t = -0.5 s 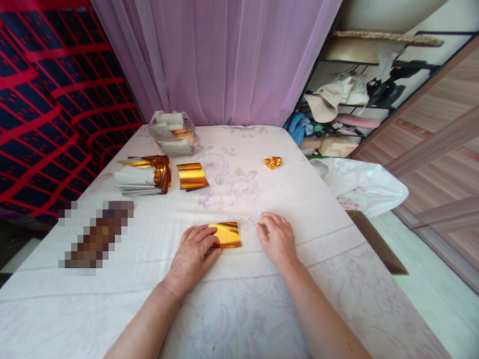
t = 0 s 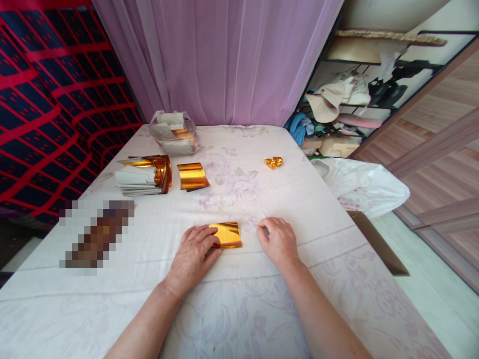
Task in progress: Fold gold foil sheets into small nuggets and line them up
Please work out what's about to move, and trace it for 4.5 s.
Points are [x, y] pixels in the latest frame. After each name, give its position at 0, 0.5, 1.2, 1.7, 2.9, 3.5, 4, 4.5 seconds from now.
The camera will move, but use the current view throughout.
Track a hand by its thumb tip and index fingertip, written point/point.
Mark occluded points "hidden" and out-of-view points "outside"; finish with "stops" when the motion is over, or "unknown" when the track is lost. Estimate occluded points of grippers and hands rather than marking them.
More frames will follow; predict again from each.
right hand: [262, 226]/[259, 230] [264, 225]/[261, 227] [261, 226]/[259, 229] [263, 225]/[261, 229] [235, 248]/[237, 243] [236, 241]/[236, 247] [235, 238]/[238, 243] [235, 236]/[240, 242]

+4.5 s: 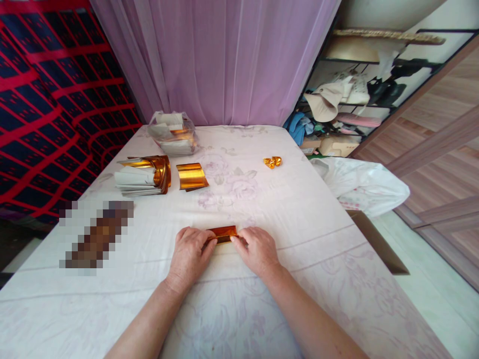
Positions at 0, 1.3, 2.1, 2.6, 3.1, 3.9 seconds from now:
left hand: [214, 240]/[215, 240] [213, 242]/[206, 250] [214, 242]/[205, 250] [220, 245]/[224, 242] [228, 257]/[233, 247] [227, 260]/[232, 250]

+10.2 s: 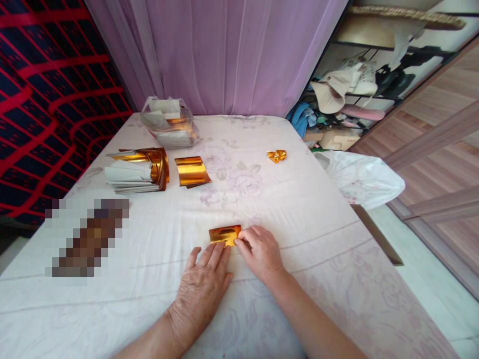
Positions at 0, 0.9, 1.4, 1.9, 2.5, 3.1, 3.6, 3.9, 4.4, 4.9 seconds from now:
left hand: [229, 267]/[229, 249] [234, 269]/[230, 248] [233, 269]/[231, 249] [232, 269]/[230, 249] [224, 265]/[226, 249] [216, 262]/[218, 254] [215, 256]/[216, 246] [214, 253]/[215, 246] [220, 257]/[223, 250] [215, 255]/[218, 253]
right hand: [239, 237]/[240, 242] [238, 234]/[240, 235] [238, 236]/[239, 230] [240, 237]/[239, 236] [239, 236]/[239, 239] stops

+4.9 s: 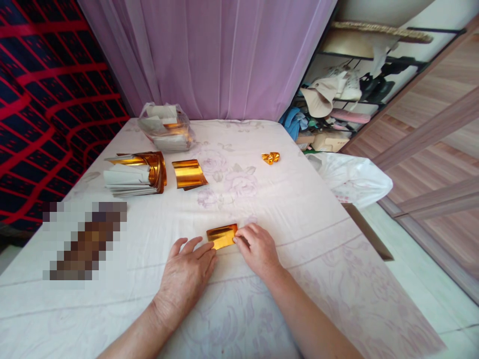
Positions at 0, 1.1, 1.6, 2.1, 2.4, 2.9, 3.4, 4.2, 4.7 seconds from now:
left hand: [213, 254]/[216, 253] [209, 265]/[217, 253] [209, 262]/[216, 255] [208, 263]/[217, 253] [207, 262]/[215, 255] [213, 252]/[212, 254] [214, 247]/[212, 251] stops
right hand: [237, 236]/[237, 240] [224, 256]/[218, 241] [239, 248]/[233, 236] [221, 265]/[215, 247] [238, 255]/[231, 242] [247, 232]/[245, 224] [257, 222]/[256, 220] [261, 221]/[262, 219] [266, 220]/[267, 218]

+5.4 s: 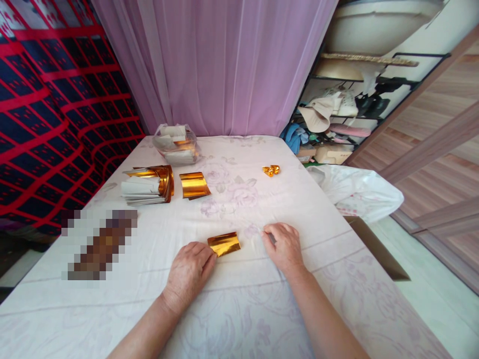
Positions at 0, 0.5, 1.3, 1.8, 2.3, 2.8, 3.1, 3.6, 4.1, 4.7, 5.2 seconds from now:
left hand: [214, 255]/[213, 258] [214, 254]/[214, 258] [214, 255]/[213, 258] [214, 254]/[213, 258] [215, 254]/[213, 258] [214, 255]/[213, 259] [214, 258]/[216, 254] [218, 258]/[218, 253] [216, 254]/[217, 251] [216, 256]/[215, 247] [213, 253]/[214, 253]
right hand: [265, 232]/[264, 235] [271, 230]/[270, 233] [271, 228]/[276, 243] [273, 228]/[276, 243] [277, 228]/[278, 240] [270, 231]/[267, 231] [263, 236]/[262, 241] [236, 250]/[231, 248] [234, 251]/[231, 249] [236, 250]/[233, 248] [238, 249]/[237, 253]

